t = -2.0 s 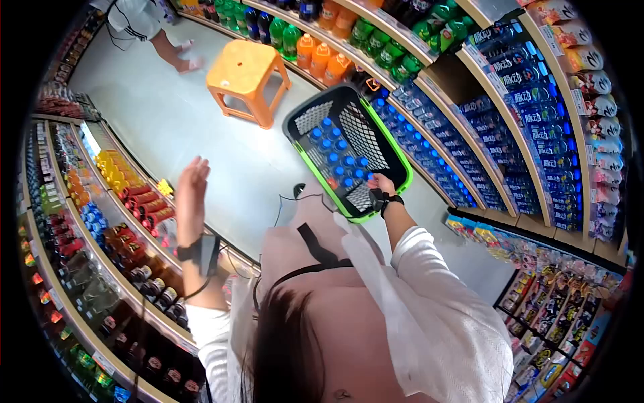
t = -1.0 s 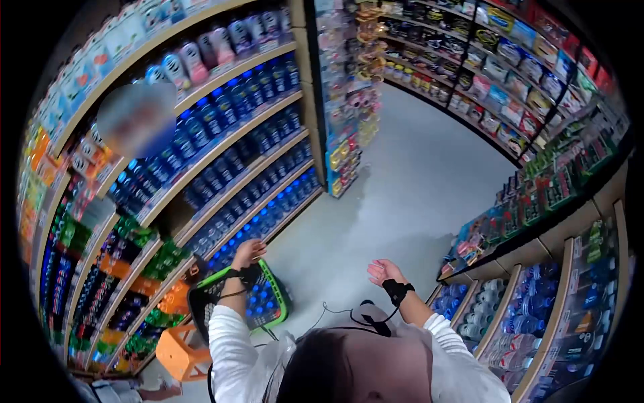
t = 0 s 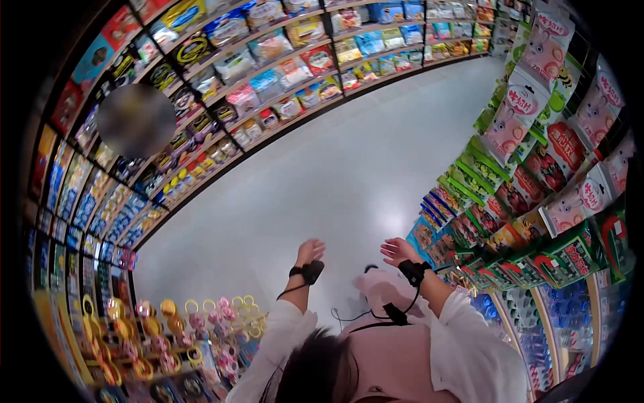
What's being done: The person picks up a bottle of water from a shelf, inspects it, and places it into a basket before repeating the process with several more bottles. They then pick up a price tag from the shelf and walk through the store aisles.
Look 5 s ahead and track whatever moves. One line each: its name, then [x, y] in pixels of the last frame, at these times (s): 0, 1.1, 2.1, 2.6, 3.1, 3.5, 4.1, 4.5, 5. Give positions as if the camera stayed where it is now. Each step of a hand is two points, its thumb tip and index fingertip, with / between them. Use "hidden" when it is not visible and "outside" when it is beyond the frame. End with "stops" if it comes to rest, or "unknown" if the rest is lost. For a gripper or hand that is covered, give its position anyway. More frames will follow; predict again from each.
left hand: [315, 242]/[319, 242] [368, 67]/[368, 69] [496, 34]/[500, 34] [540, 50]/[545, 50] [566, 67]/[570, 70] [590, 90]/[594, 94] [619, 147]/[621, 149] [618, 183]/[618, 184] unknown
right hand: [390, 241]/[386, 242] [428, 143]/[425, 141] [493, 94]/[493, 95] [523, 114]/[521, 117] [545, 125]/[543, 126] [557, 143]/[556, 144] [592, 195]/[590, 196] [607, 212]/[606, 212] [613, 261]/[612, 259]

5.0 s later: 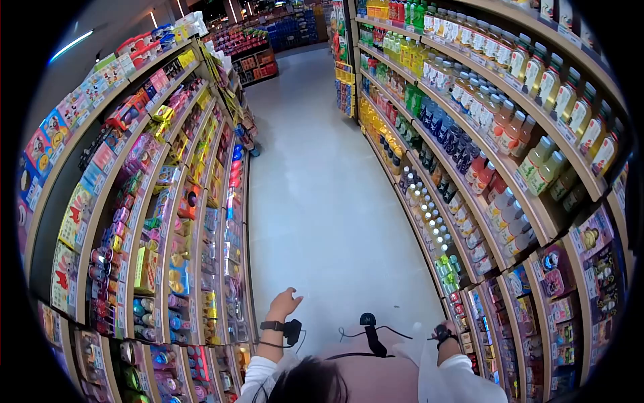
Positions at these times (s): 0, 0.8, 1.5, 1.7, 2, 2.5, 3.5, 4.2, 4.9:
left hand: [302, 298]/[294, 291] [272, 130]/[270, 129] [261, 120]/[256, 123] [260, 112]/[257, 116] [277, 77]/[275, 78] [268, 79]/[266, 81] [282, 52]/[281, 54] [277, 38]/[277, 38] [290, 17]/[290, 16]
right hand: [444, 321]/[441, 324] [386, 185]/[385, 189] [317, 89]/[316, 92] [323, 89]/[323, 93] [327, 86]/[327, 89] [315, 62]/[314, 63] [319, 61]/[319, 62] [309, 42]/[309, 44] [310, 33]/[311, 35]

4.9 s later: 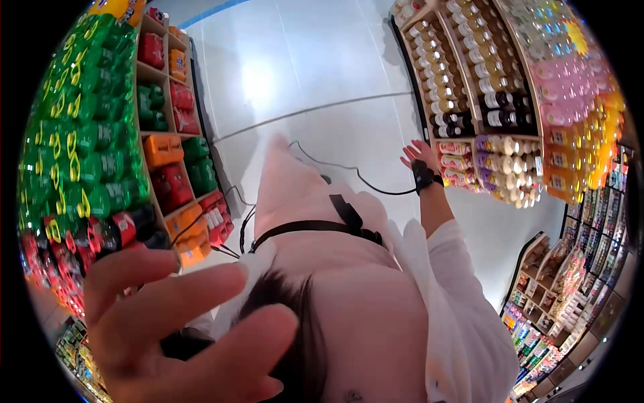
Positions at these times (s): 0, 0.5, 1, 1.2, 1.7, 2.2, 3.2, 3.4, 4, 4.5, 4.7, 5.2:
dark-framed eyeglasses: hidden hidden hidden hidden hidden hidden outside outside outside [545, 23] [548, 28] [559, 44]
right hand: [419, 141]/[413, 141] [415, 80]/[411, 85] outside outside outside outside outside outside outside [543, 19]/[543, 21] [547, 26]/[548, 28] [558, 42]/[558, 43]

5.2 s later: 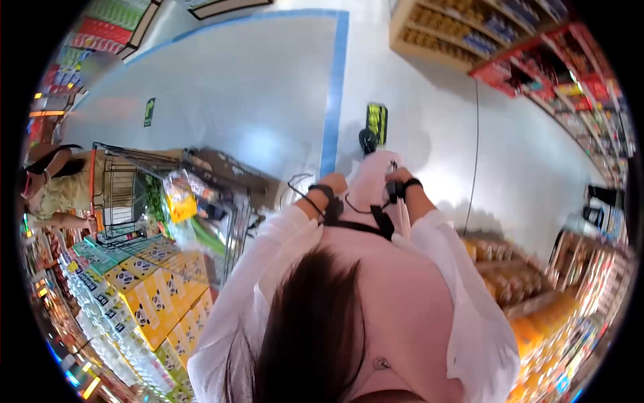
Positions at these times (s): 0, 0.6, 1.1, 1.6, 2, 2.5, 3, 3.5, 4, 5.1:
dark-framed eyeglasses: [393, 167] [288, 43] outside [121, 44] [105, 56] [81, 90] [67, 119] [58, 132] [52, 148] [47, 172]
left hand: [344, 185]/[339, 186] [281, 75]/[282, 78] [183, 42]/[184, 48] [124, 75]/[128, 78] [93, 94]/[95, 98] [77, 126]/[79, 129] [65, 143]/[67, 145] [58, 154]/[60, 157] [57, 171]/[58, 173] [49, 189]/[51, 190]
right hand: [384, 178]/[388, 179] [291, 49]/[296, 50] outside [121, 44]/[123, 44] [105, 56]/[105, 57] [80, 92]/[81, 91] [66, 119]/[67, 119] [58, 133]/[59, 133] [52, 149]/[53, 149] [47, 172]/[48, 172]

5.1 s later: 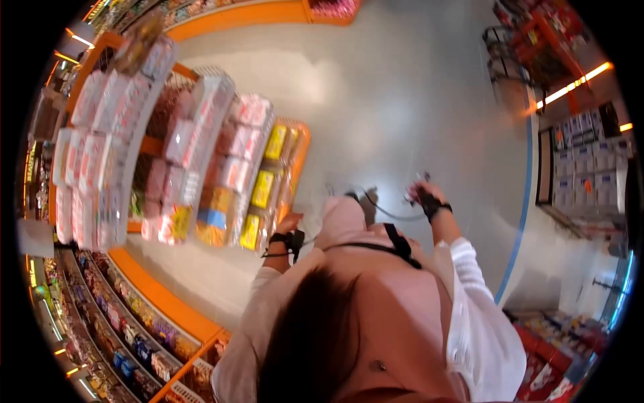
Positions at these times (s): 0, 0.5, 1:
dark-framed eyeglasses: [418, 186] [411, 84] [320, 9]
left hand: [303, 214]/[301, 215] [306, 73]/[304, 80] [257, 60]/[257, 67]
right hand: [417, 183]/[414, 185] [410, 77]/[408, 79] [319, 8]/[321, 8]

